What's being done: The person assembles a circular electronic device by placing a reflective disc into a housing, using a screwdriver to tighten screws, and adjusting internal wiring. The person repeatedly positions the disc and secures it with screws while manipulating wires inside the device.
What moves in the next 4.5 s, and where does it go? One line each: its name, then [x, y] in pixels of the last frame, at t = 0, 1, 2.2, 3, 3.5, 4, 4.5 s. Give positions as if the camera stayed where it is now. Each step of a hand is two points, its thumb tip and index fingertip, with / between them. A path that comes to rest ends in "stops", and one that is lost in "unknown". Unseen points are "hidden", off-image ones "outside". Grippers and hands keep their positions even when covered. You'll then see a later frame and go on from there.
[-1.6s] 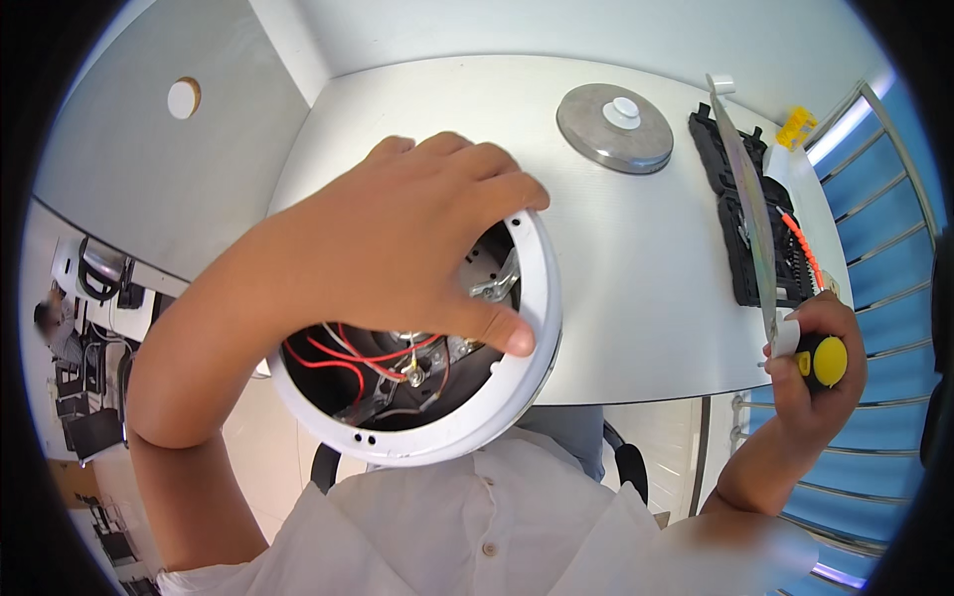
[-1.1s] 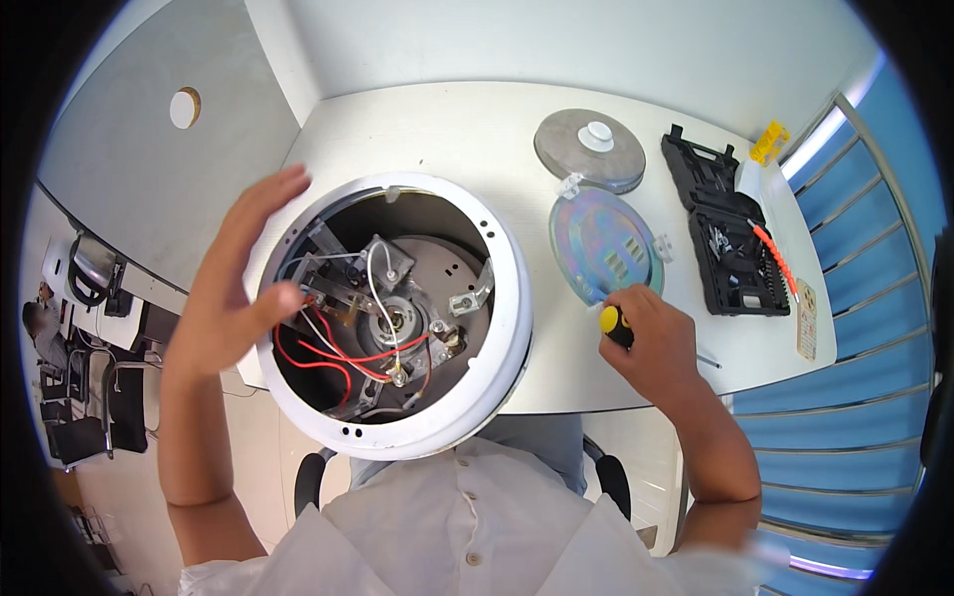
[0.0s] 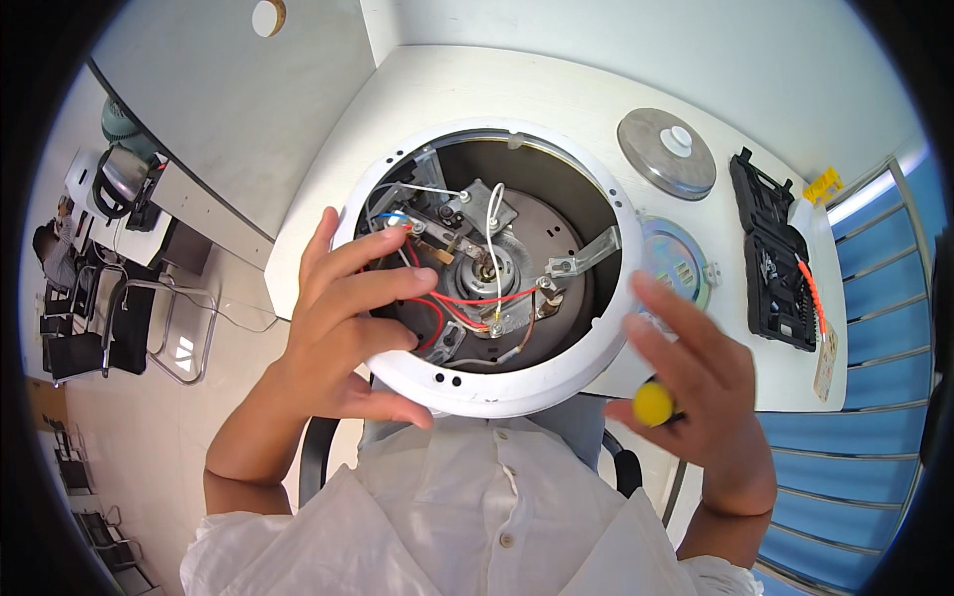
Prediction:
black and yellow screwdriver: [654, 404] [612, 400] [613, 435] [612, 431] [614, 432] [604, 442] [603, 455]
white plastic ring: [486, 268] [498, 265] [504, 285] stops
left hand: [438, 424]/[402, 340] [451, 425]/[420, 340] [413, 412]/[400, 343] [419, 413]/[407, 354] [415, 414]/[406, 353] [407, 404]/[395, 341] [394, 402]/[397, 345]
right hand: [616, 394]/[626, 315] [562, 406]/[582, 338] [571, 441]/[583, 393] [567, 435]/[583, 399] [566, 429]/[590, 400] [559, 433]/[577, 400] [563, 455]/[579, 415]

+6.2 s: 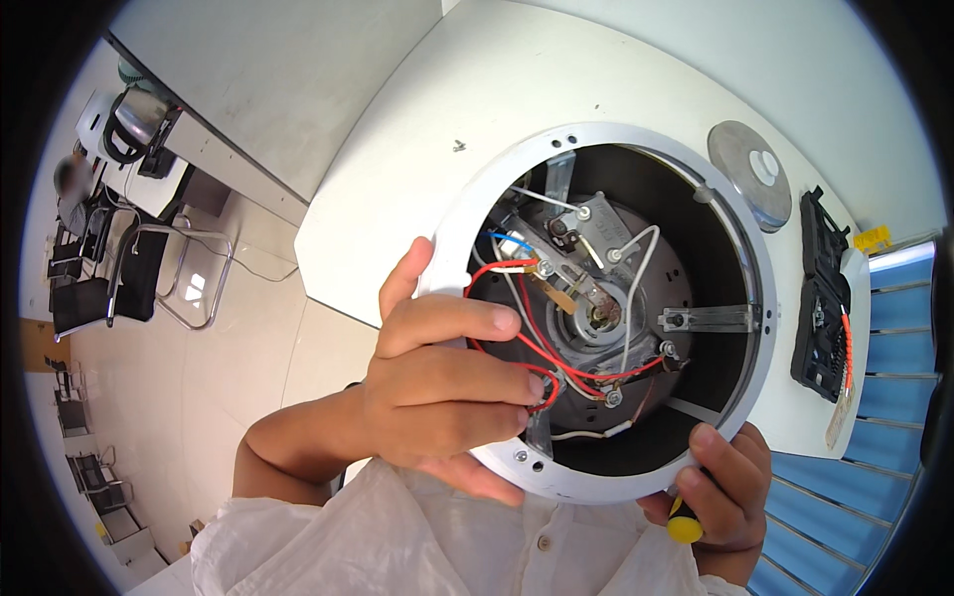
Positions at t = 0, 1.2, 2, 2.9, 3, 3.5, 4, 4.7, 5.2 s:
black and yellow screwdriver: [687, 517] [775, 521] hidden hidden hidden hidden hidden [847, 542] [852, 551]
white plastic ring: [599, 313] [627, 334] [551, 63] [568, 105] stops
left hand: [521, 499]/[505, 414] [505, 507]/[483, 386] [561, 112]/[543, 78] [505, 424]/[498, 360] [533, 465]/[528, 426] [538, 446]/[531, 421] [489, 272]/[461, 251] [444, 133]/[441, 116] [454, 289]/[462, 246]
right hand: [644, 489]/[681, 485] [710, 514]/[794, 473] unknown

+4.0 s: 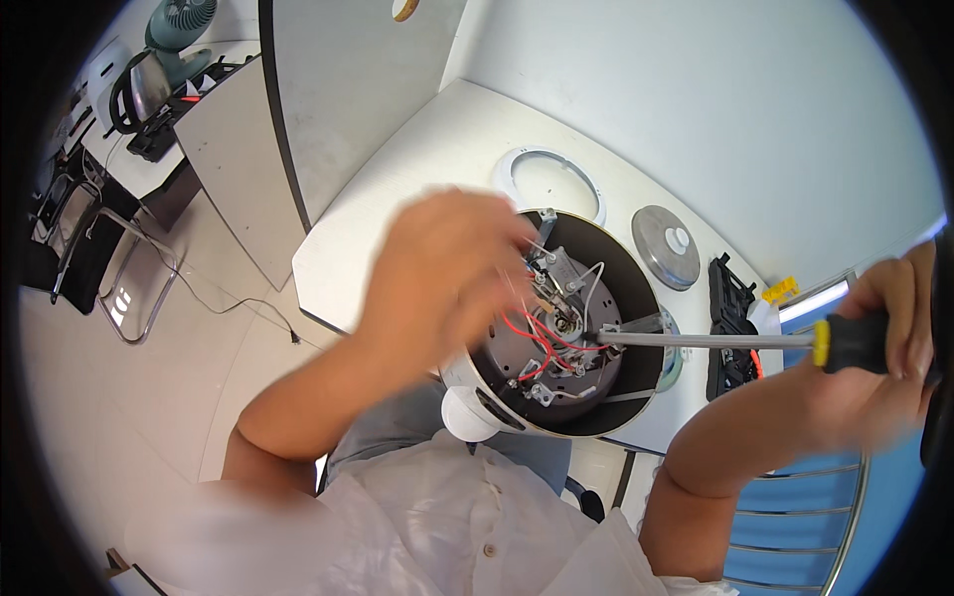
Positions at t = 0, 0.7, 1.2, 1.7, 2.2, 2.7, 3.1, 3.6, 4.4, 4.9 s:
black and yellow screwdriver: [832, 343] [759, 370] [763, 368] [749, 366] [733, 337] [730, 354] [739, 328] [728, 311] stops
left hand: [511, 280]/[500, 263] [435, 194]/[435, 180] [474, 296]/[480, 269] [533, 415]/[534, 384] [534, 414]/[534, 387] [536, 420]/[536, 384] [533, 410]/[540, 380] stops

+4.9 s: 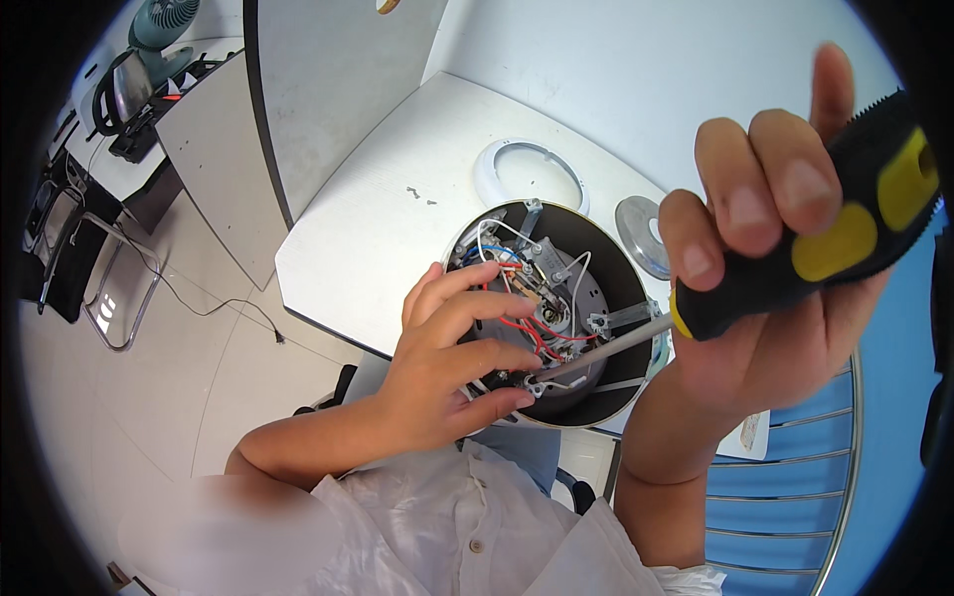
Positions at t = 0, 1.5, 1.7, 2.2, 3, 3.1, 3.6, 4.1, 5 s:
black and yellow screwdriver: [715, 294] [732, 288] [722, 288] [724, 302] [789, 321] [810, 312] [691, 117] [667, 112] [637, 89]
small metal screw: hidden hidden hidden hidden [520, 378] [504, 374] hidden hidden [426, 250]
left hand: [519, 400]/[525, 371] [508, 392]/[526, 372] [506, 389]/[527, 372] [502, 393]/[529, 370] [516, 391]/[516, 373] [498, 347]/[490, 332] [415, 272]/[420, 272] [422, 259]/[430, 256] [429, 228]/[440, 213]
right hand: [909, 286]/[807, 44] [899, 287]/[834, 86] [908, 310]/[831, 95] [910, 295]/[831, 75] [932, 339]/[903, 226] [930, 317]/[906, 230] [808, 86]/[757, 50] [766, 62]/[717, 40] [748, 29]/outside

